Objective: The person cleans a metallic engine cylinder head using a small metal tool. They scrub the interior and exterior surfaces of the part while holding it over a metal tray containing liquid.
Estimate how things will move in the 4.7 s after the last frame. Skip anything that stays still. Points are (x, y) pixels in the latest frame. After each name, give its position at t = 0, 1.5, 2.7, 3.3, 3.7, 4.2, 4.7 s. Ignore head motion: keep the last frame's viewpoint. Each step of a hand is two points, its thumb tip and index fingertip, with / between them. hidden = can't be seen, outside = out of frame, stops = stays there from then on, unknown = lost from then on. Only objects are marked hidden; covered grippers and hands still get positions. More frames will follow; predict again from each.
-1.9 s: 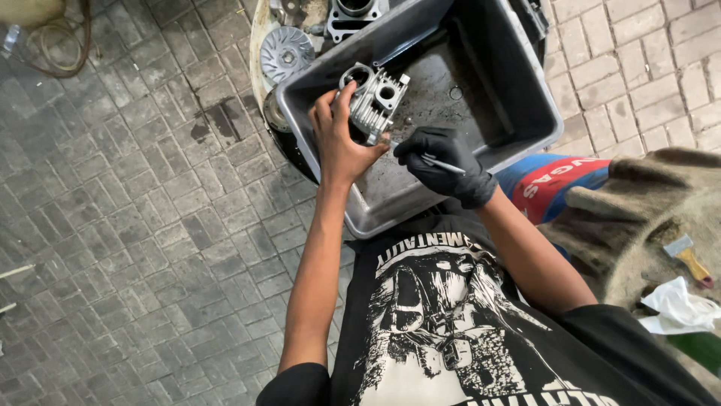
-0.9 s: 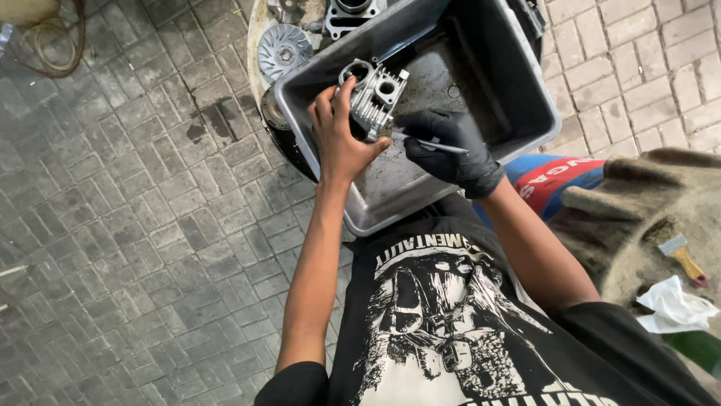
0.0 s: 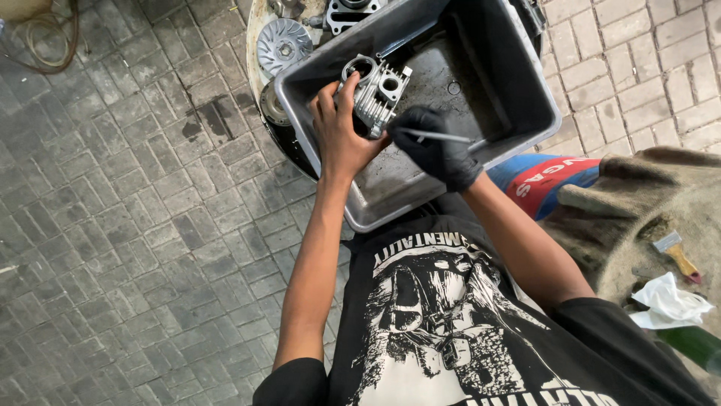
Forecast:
finned metal cylinder head: (377, 95) (380, 95) (379, 97) (385, 102) (391, 106) stops
small thin grey-handled brush: (426, 134) (443, 96) (434, 100) (440, 94) (438, 70) (442, 93) (442, 90)
left hand: (398, 128)/(355, 75) (397, 129)/(364, 76) (393, 135)/(362, 76) (394, 145)/(370, 79) (409, 147)/(370, 102) (405, 141)/(368, 104) (408, 140)/(370, 100)
right hand: (389, 132)/(388, 132) (393, 118)/(402, 114) (394, 119)/(400, 111) (403, 104)/(406, 97) (411, 83)/(409, 83) (399, 97)/(405, 92) (411, 89)/(413, 94)

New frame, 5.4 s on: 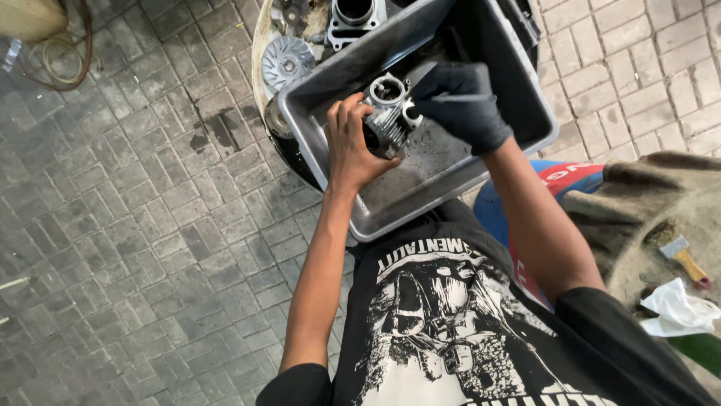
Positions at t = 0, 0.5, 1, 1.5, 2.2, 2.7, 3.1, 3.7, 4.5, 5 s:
finned metal cylinder head: (391, 114) (383, 113) (381, 112) (379, 107) (363, 112) (361, 118) (372, 126) stops
small thin grey-handled brush: (446, 99) (440, 98) (447, 88) (467, 75) (420, 73) (427, 77) (432, 98) (444, 111) (435, 114) (440, 110)
left hand: (409, 153)/(371, 112) (406, 154)/(367, 109) (401, 146)/(363, 107) (387, 144)/(358, 104) (351, 152)/(335, 91) (378, 156)/(352, 107) (383, 164)/(358, 133) (379, 172)/(360, 141) (379, 169)/(360, 138) (380, 167)/(358, 134)
right hand: (409, 103)/(417, 99) (402, 104)/(406, 99) (397, 99)/(406, 90) (440, 68)/(434, 66) (407, 76)/(406, 65) (415, 84)/(425, 67) (412, 102)/(419, 90) (416, 119)/(423, 108) (413, 118)/(425, 109) (419, 107)/(435, 104)

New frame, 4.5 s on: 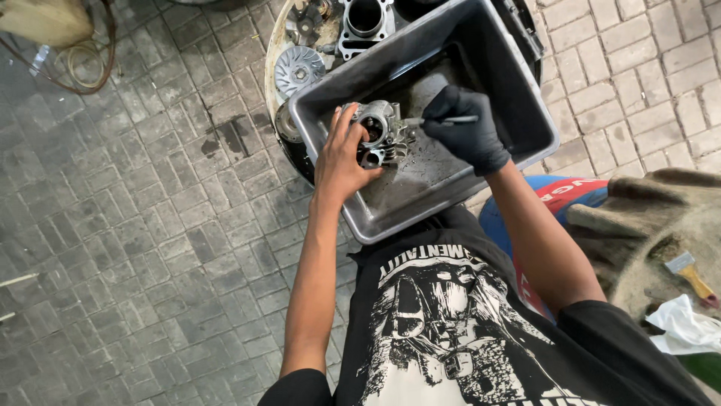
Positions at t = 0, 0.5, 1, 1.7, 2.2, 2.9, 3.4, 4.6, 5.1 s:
small thin grey-handled brush: (437, 121) (443, 117) (445, 126) (436, 124) (438, 134) (437, 123) (428, 142) (428, 136) (434, 125)
left hand: (382, 173)/(365, 143) (383, 171)/(363, 138) (382, 170)/(362, 138) (382, 170)/(363, 137) (382, 168)/(362, 136) (382, 168)/(362, 134) (390, 167)/(362, 98) (381, 151)/(355, 88) (383, 158)/(360, 94)
right hand: (416, 124)/(428, 116) (422, 113)/(437, 110) (429, 119)/(433, 114) (421, 123)/(428, 117) (420, 135)/(429, 128) (420, 124)/(430, 117) (411, 143)/(418, 136) (416, 137)/(421, 133) (416, 131)/(419, 124)

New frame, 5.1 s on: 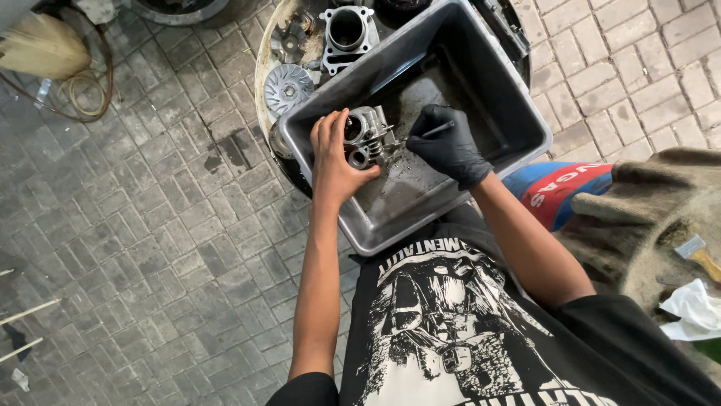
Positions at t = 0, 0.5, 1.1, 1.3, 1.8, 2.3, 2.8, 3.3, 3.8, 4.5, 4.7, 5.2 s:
small thin grey-handled brush: (425, 134) (427, 144) (428, 139) (424, 139) (412, 88) (426, 108) (419, 115) (412, 117) (410, 114) (405, 117) (406, 112) (415, 112)
right hand: (408, 141)/(410, 134) (406, 150)/(412, 139) (407, 148)/(413, 139) (404, 147)/(410, 136) (405, 101)/(406, 92) (412, 110)/(421, 105) (409, 113)/(408, 109) (397, 119)/(402, 110) (387, 120)/(400, 110) (382, 123)/(396, 116) (390, 123)/(399, 120) (396, 118)/(408, 113)

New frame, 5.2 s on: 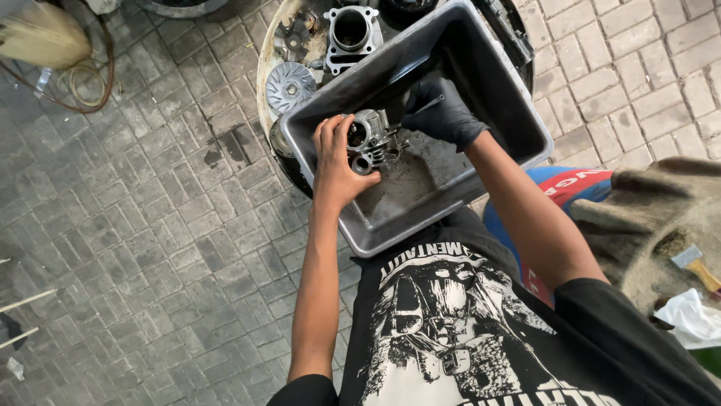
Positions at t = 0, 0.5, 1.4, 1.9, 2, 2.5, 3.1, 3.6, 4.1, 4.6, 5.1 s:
small thin grey-handled brush: (416, 114) (416, 104) (421, 100) (422, 106) (422, 107) (420, 103) (419, 96) (422, 122) (423, 111) (423, 120) (421, 122)
left hand: (376, 177)/(353, 118) (377, 178)/(352, 118) (375, 176)/(351, 117) (376, 177)/(351, 118) (376, 176)/(353, 118) (395, 175)/(351, 115) (401, 171)/(354, 115) (400, 172)/(362, 120) (399, 169)/(361, 119) (398, 167)/(361, 120) (390, 163)/(359, 120)
right hand: (397, 120)/(409, 115) (388, 128)/(395, 121) (391, 127)/(390, 120) (392, 132)/(393, 125) (393, 133)/(393, 128) (390, 131)/(388, 129) (390, 127)/(389, 121) (394, 136)/(394, 134) (394, 133)/(396, 125) (397, 128)/(397, 123) (392, 135)/(394, 128)

